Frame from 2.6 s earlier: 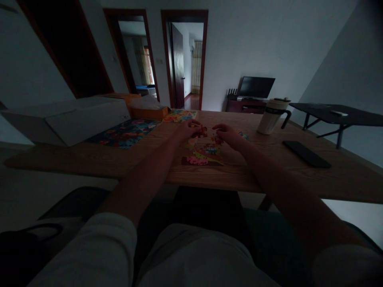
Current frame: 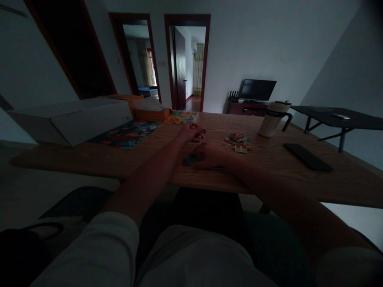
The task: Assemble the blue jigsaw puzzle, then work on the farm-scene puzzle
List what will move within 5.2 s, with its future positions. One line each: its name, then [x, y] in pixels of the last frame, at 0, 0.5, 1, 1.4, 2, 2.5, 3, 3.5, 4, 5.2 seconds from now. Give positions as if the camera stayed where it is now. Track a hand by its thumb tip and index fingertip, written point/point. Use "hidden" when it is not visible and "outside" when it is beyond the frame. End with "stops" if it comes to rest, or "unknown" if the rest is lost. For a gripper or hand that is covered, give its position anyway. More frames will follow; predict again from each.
handful of jigsaw pieces: [200, 135] [200, 134] [201, 135] [198, 133] [204, 134] [208, 134] [211, 134] [209, 137] [209, 138] [233, 139]
right hand: [192, 166]/[189, 159] [196, 157]/[192, 149] [207, 141]/[200, 138] [208, 140]/[204, 140] [206, 142]/[204, 138] [210, 140]/[210, 135] [212, 140]/[213, 132] [207, 144]/[208, 126] [209, 143]/[207, 126] [232, 135]/[233, 132]

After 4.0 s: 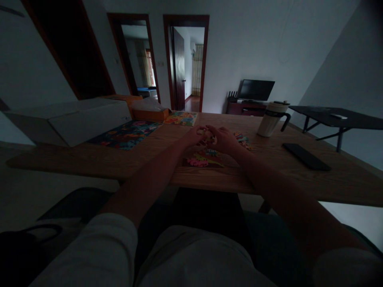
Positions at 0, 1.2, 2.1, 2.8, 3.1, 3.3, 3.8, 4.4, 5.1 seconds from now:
handful of jigsaw pieces: [208, 138] [232, 139] hidden hidden hidden hidden hidden hidden hidden
left hand: [208, 135]/[207, 130] [206, 132]/[206, 132] [206, 138]/[207, 137] [209, 159]/[210, 149] [208, 159]/[207, 149] [208, 159]/[206, 149] [206, 160]/[205, 150] [206, 159]/[206, 146] [200, 140]/[195, 139]
right hand: [208, 143]/[206, 126] [231, 135]/[232, 132] unknown

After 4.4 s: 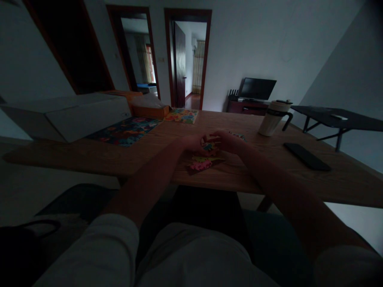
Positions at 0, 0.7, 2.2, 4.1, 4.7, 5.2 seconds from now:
partly assembled colorful jigsaw section: [203, 160] [201, 159] [200, 146] [203, 141] [203, 137] [204, 136]
left hand: [207, 157]/[207, 144] [200, 138]/[196, 136] [197, 136]/[196, 135] unknown
right hand: [211, 136]/[210, 136] [211, 159]/[211, 153] [204, 136]/[207, 138] [204, 148]/[202, 135] [206, 147]/[203, 136] [206, 145]/[208, 148]

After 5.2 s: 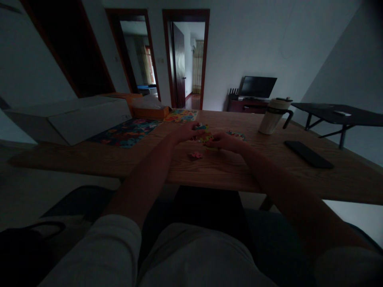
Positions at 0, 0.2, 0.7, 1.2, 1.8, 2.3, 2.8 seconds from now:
partly assembled colorful jigsaw section: [203, 136] [203, 135] [206, 139] [194, 146] [192, 152] [193, 150] [199, 148]
left hand: [206, 132]/[202, 132] [206, 131]/[203, 131] [209, 141]/[203, 140] [200, 119]/[198, 131] [200, 136]/[197, 135] [200, 143]/[204, 137] [201, 141]/[203, 134]
right hand: [206, 145]/[208, 148] [206, 143]/[209, 147] [209, 130]/[207, 138] [191, 152]/[191, 152] [191, 162]/[188, 144] [198, 162]/[191, 145] [203, 160]/[195, 143]

